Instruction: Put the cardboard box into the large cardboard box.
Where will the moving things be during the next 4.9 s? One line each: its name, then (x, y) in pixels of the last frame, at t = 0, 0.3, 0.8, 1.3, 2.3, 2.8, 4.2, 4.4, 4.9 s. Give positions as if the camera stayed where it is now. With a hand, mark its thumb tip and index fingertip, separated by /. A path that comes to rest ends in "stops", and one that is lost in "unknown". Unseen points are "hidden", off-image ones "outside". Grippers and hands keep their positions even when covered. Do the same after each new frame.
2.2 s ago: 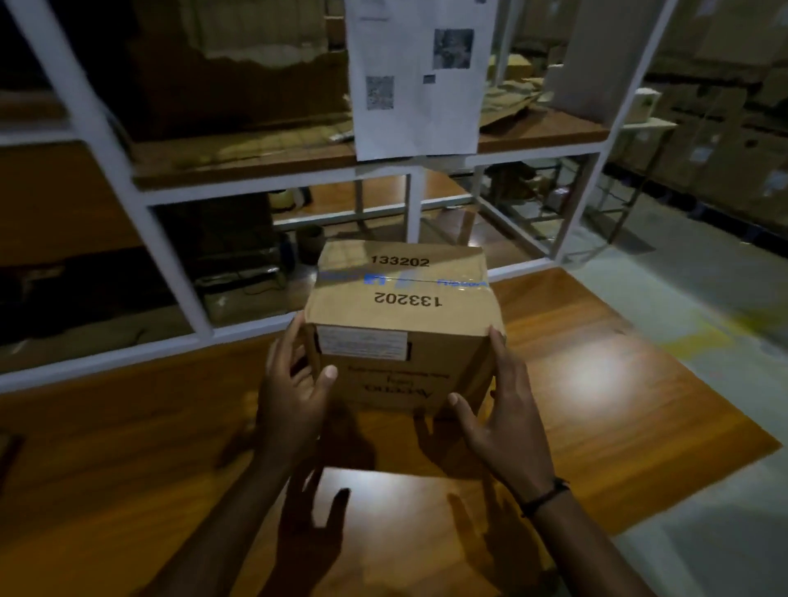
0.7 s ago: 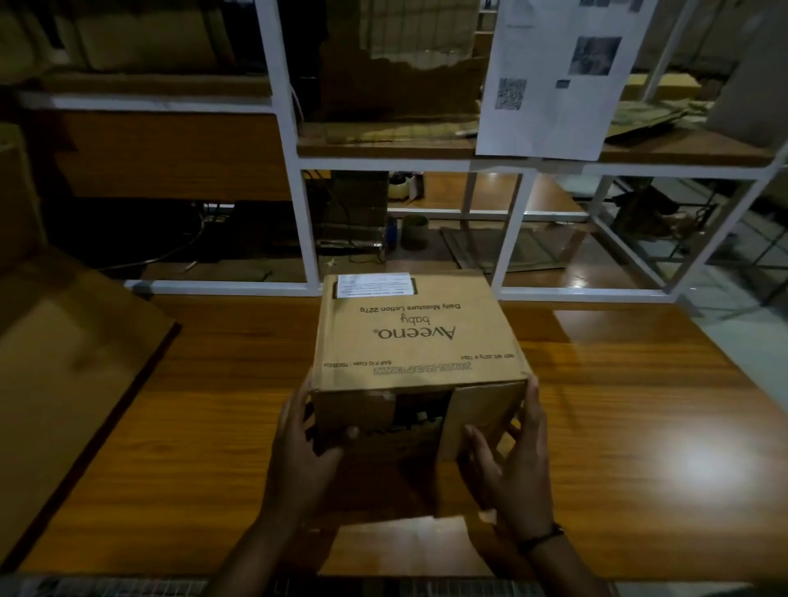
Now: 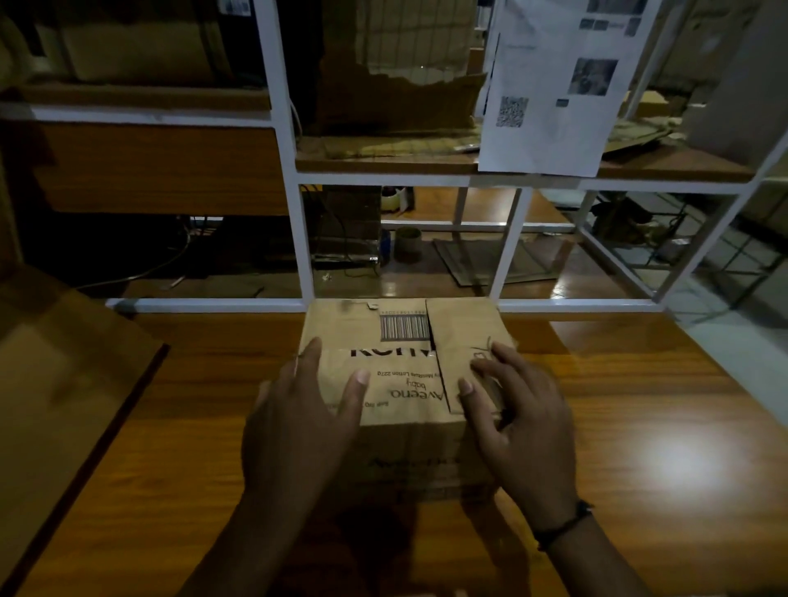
small Aveeno cardboard box: (404, 394) (403, 388) (415, 375) (407, 371) (416, 352) (417, 347) (424, 364) (418, 357) (416, 377)
left hand: (362, 374)/(315, 334) (404, 368)/(390, 335) (409, 360)/(391, 332) (409, 350)/(387, 310) (393, 457)/(405, 377) (414, 378)/(407, 326) (388, 331)/(399, 291) (379, 297)/(390, 255) (364, 307)/(380, 277)
right hand: (467, 386)/(475, 365) (441, 398)/(451, 365) (544, 347)/(550, 314) (504, 363)/(495, 356) (421, 415)/(421, 343) (414, 414)/(423, 364) (427, 420)/(422, 399) (426, 429)/(420, 410) (393, 349)/(396, 332)

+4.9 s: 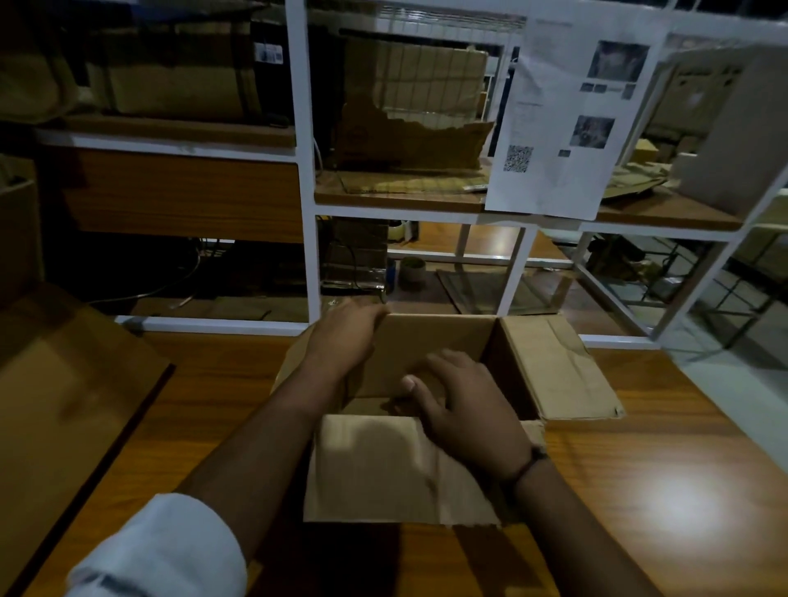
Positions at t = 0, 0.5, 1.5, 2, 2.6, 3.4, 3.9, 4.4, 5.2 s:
small Aveeno cardboard box: (425, 406) (415, 408) (419, 396) (421, 379) (414, 373) (415, 375) (407, 394) (337, 334) outside
left hand: (375, 335)/(391, 306) (371, 334)/(387, 301) (374, 351)/(379, 339) (328, 320)/(345, 308) (302, 369)/(308, 334) (364, 445)/(357, 397) (377, 449)/(369, 377) (293, 406)/(282, 317) unknown
right hand: (407, 377)/(408, 361) (428, 335)/(435, 308) (472, 369)/(491, 347) (522, 360)/(501, 346) (518, 373)/(514, 358) (455, 459)/(478, 407) (430, 433)/(450, 362) (363, 379)/(384, 295) outside

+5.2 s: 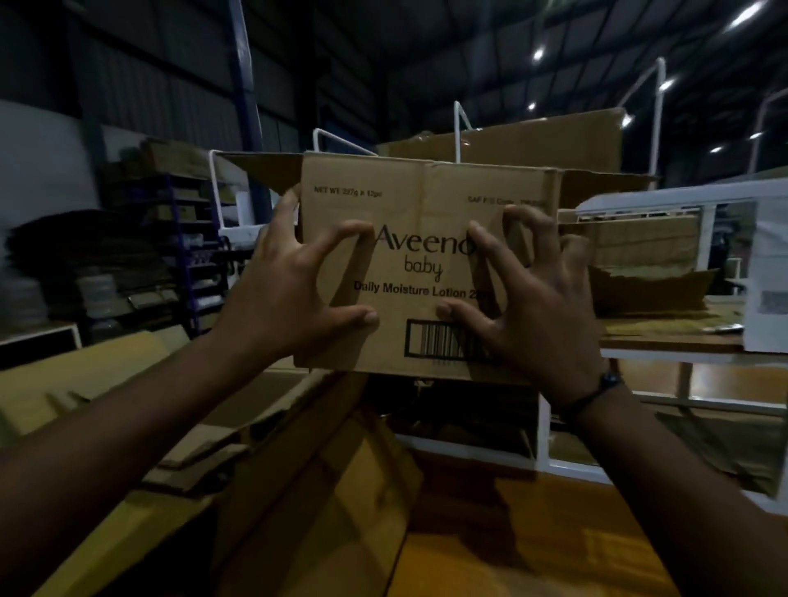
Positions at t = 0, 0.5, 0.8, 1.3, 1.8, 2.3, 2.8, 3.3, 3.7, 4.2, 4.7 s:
small Aveeno cardboard box: (425, 268) (274, 265) (237, 295) (179, 313) (161, 347) (179, 349) (192, 353) (160, 358) (161, 361) (140, 361) (163, 381)
left hand: (374, 316)/(363, 224) (228, 312)/(191, 202) (197, 332)/(157, 233) (152, 344)/(122, 264) (141, 373)/(126, 300) (136, 398)/(119, 348) (139, 403)/(127, 382) (116, 328)/(105, 287) (111, 331)/(122, 304) (92, 340)/(106, 333) (91, 365)/(132, 362)
right hand: (447, 306)/(481, 225) (304, 297)/(322, 230) (265, 322)/(279, 262) (202, 340)/(209, 275) (187, 388)/(191, 319) (196, 398)/(235, 375) (203, 409)/(255, 381) (186, 335)/(216, 283) (196, 343)/(229, 312) (217, 318)/(197, 355) (204, 369)/(225, 370)

